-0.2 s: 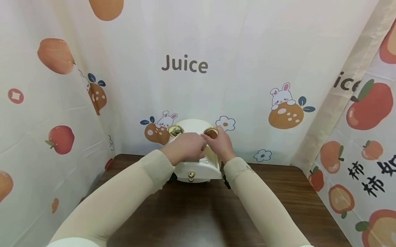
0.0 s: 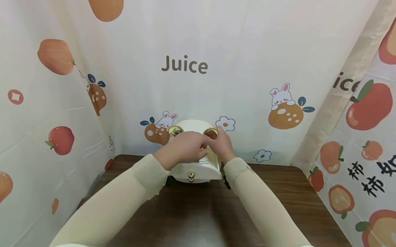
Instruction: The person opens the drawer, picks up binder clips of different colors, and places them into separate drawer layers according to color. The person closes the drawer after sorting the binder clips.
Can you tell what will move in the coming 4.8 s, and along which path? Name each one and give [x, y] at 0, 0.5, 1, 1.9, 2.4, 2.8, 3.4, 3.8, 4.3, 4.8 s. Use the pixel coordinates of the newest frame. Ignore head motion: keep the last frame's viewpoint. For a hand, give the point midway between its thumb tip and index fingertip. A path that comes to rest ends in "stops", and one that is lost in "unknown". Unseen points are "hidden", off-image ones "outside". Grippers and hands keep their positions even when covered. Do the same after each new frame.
bunch of green binder clips: hidden hidden [185, 159] [185, 159] [185, 159] [185, 157] [186, 149] [187, 146] hidden hidden
white drawer with gold knob: [193, 168] [193, 168] [193, 168] [193, 168] [191, 167] [190, 166] [191, 159] [191, 156] [191, 153] [192, 152]
left hand: [204, 152] [199, 162] [192, 179] [198, 183] [193, 178] [193, 176] [192, 167] [193, 163] [194, 159] [194, 157]

